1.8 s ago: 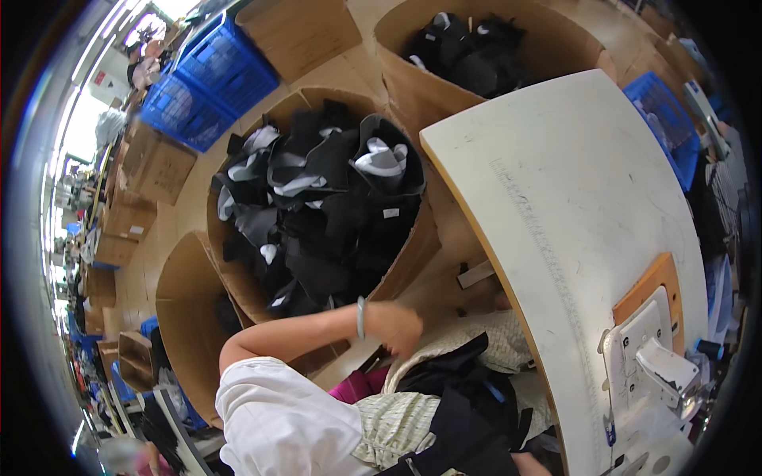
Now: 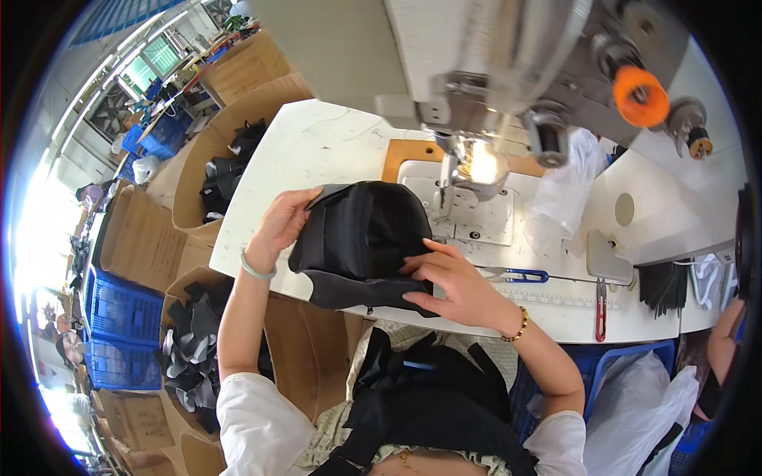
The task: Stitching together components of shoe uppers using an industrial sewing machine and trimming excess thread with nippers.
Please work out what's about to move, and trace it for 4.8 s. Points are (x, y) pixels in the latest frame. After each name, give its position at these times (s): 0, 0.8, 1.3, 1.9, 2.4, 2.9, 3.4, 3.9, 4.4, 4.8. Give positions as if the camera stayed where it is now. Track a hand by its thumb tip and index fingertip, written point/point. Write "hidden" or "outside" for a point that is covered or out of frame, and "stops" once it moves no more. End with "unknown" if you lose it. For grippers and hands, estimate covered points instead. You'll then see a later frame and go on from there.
black shoe upper: (361, 244) (376, 308) (406, 327) (382, 339) (345, 250) (324, 177) (359, 176) (373, 186) stops
left hand: (313, 188)/(321, 194) (380, 324)/(375, 271) (448, 298)/(435, 271) (414, 323)/(415, 292) (370, 194)/(351, 165) (347, 238)/(333, 194) (377, 224)/(374, 183) (386, 235)/(377, 200) (392, 236)/(386, 202) (395, 240)/(391, 204)
right hand: (410, 306)/(411, 280) (436, 351)/(424, 300) (491, 326)/(490, 299) (452, 346)/(456, 325) (373, 241)/(392, 247) (361, 222)/(358, 215) (410, 237)/(438, 228) (430, 215)/(430, 189) (430, 213)/(435, 194) (428, 221)/(428, 194)

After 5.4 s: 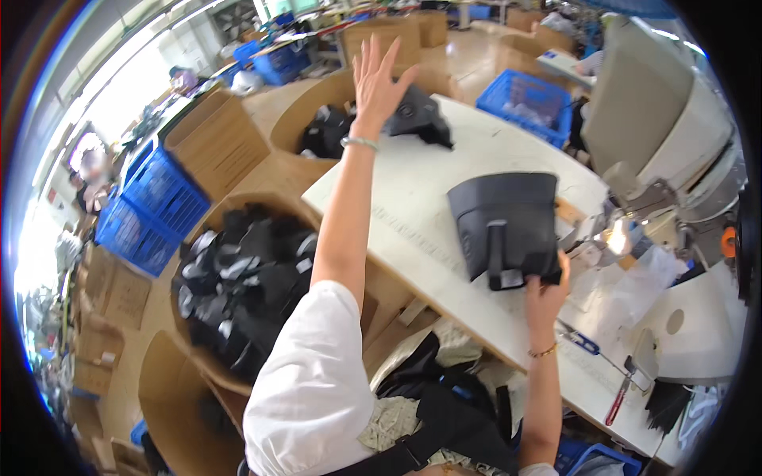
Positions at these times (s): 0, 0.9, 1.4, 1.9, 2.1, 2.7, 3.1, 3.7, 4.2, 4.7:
black shoe upper: (507, 226) (504, 225) (509, 204) (528, 175) (528, 185) (556, 216) (562, 210) (564, 217) (565, 219) (567, 228)
black shoe upper with round dial: (417, 115) (408, 157) (398, 173) stops
left hand: (417, 83)/(404, 58) (386, 183)/(406, 146) (508, 238)/(537, 207) (559, 183)/(561, 177) (565, 191)/(569, 189) (560, 184)/(569, 175) (549, 204)/(557, 201) (555, 205)/(561, 198) (547, 213)/(567, 202) (545, 217)/(573, 204)
right hand: (535, 269)/(549, 250) (518, 269)/(550, 241) (521, 273)/(543, 250) (609, 237)/(618, 227) (585, 218)/(592, 205) (597, 209)/(609, 197) (620, 240)/(630, 216) (619, 245)/(621, 239) (612, 257)/(616, 246) (610, 265)/(615, 248)

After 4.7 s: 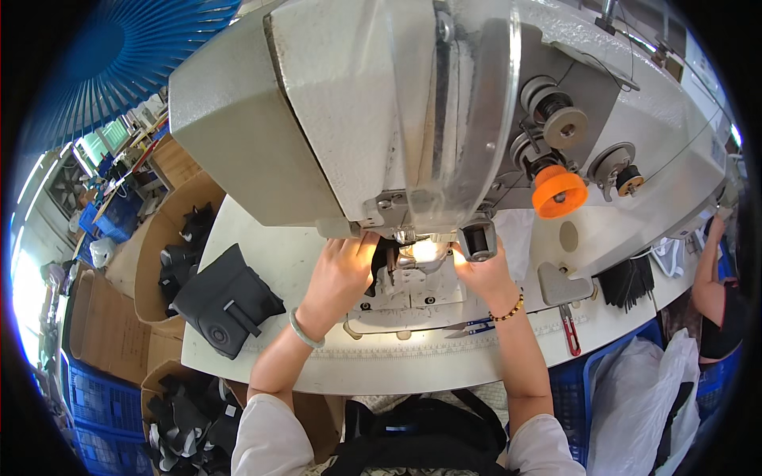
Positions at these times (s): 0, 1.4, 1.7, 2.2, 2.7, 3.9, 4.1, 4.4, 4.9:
black shoe upper: (383, 256) (398, 261) (403, 261) (408, 265) stops
left hand: (358, 259)/(374, 229) (369, 285)/(379, 249) (369, 287)/(381, 252) (378, 288)/(384, 254) (382, 285)/(390, 262) (380, 287)/(389, 266) (382, 284)/(389, 266) stops
right hand: (456, 250)/(448, 235) (466, 262)/(459, 255) (473, 268)/(453, 255) (473, 266)/(448, 253) (463, 268)/(458, 257) (457, 272)/(446, 261) (456, 269)/(460, 265) stops

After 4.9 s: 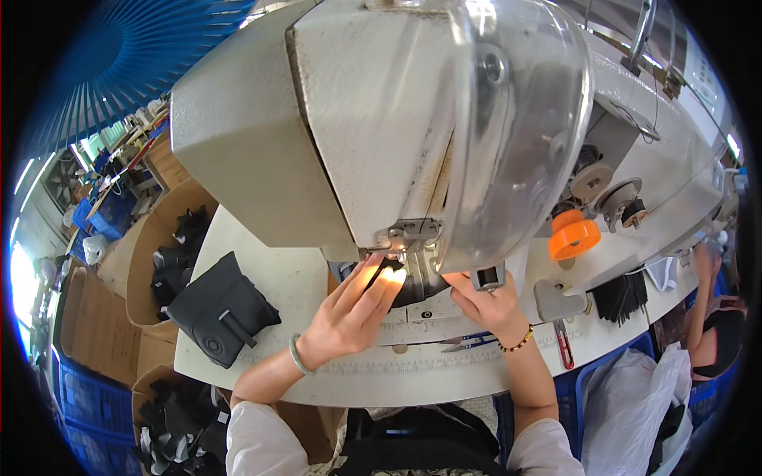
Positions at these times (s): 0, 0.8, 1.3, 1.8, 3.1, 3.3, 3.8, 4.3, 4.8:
black shoe upper: (412, 286) (411, 282) (411, 283) (412, 281) (409, 278) (407, 274) (408, 273) (395, 275) (389, 277)
left hand: (379, 296)/(392, 281) (378, 296)/(389, 277) (376, 293)/(391, 279) (375, 294)/(390, 276) (376, 284)/(388, 280) (374, 280)/(386, 275) (369, 277)/(386, 271) (370, 274)/(383, 264) (376, 266)/(380, 260)
right hand: (454, 285)/(459, 281) (452, 286)/(457, 279) (452, 286)/(457, 279) (457, 284)/(443, 272) (458, 276)/(454, 272) (457, 275)/(455, 272) (458, 271)/(456, 268) (456, 264)/(451, 254) (456, 270)/(449, 250)

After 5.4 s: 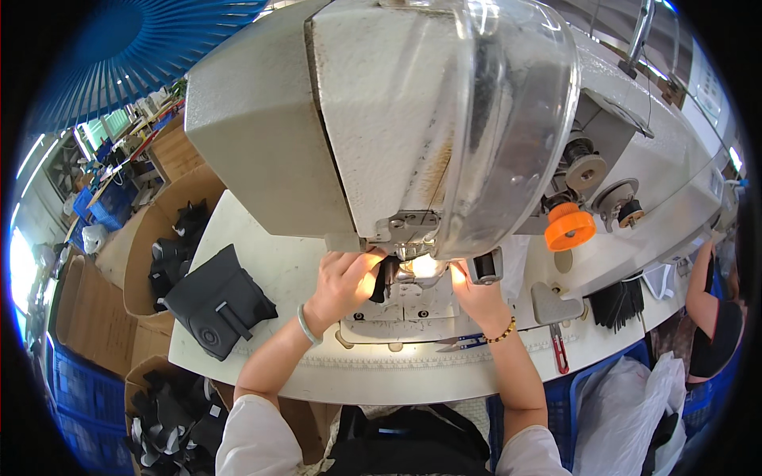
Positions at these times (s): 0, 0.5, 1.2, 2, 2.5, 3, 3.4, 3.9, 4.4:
black shoe upper: (385, 275) (382, 276) (362, 249) (364, 248) (401, 269) (404, 274) (408, 284) (408, 286) (410, 290)
left hand: (373, 264)/(379, 257) (371, 263)/(376, 256) (350, 233)/(352, 217) (352, 241)/(362, 229) (362, 273)/(384, 249) (357, 280)/(386, 256) (359, 290)/(391, 266) (361, 292)/(390, 268) (369, 302)/(389, 273)
right hand: (449, 268)/(446, 249) (449, 257)/(460, 236) (420, 221)/(425, 215) (441, 239)/(438, 230) (448, 263)/(442, 253) (456, 266)/(448, 256) (456, 269)/(453, 264) stops

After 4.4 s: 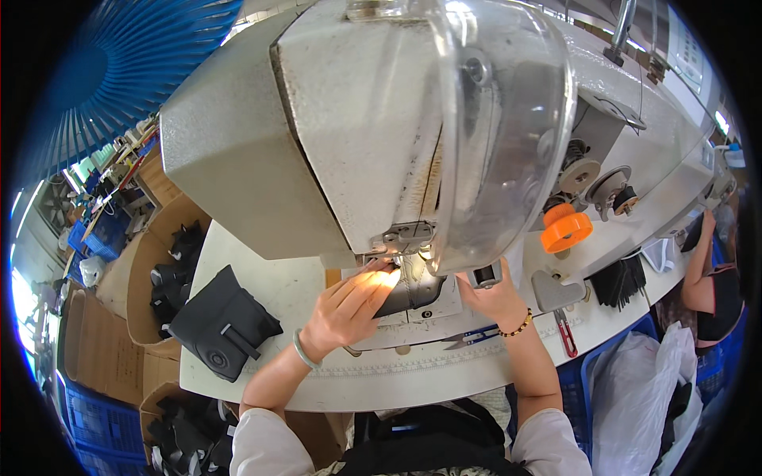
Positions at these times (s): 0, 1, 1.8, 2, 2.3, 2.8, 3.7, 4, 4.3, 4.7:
black shoe upper: (411, 292) (409, 289) (409, 282) (408, 282) (409, 282) (406, 279) (401, 275) (401, 271) (402, 269) (397, 264)
left hand: (371, 308)/(388, 277) (369, 306)/(386, 277) (373, 288)/(385, 273) (368, 290)/(386, 276) (371, 290)/(386, 275) (367, 286)/(384, 274) (365, 284)/(385, 271) (364, 279)/(385, 266) (367, 277)/(386, 267) (364, 274)/(380, 261)
right hand: (452, 271)/(452, 266) (454, 268)/(451, 256) (456, 263)/(438, 259) (456, 265)/(438, 262) (456, 268)/(452, 267) (438, 289)/(431, 274) (432, 288)/(431, 275) (431, 281)/(433, 272) (431, 278)/(434, 270) (434, 273)/(431, 266)

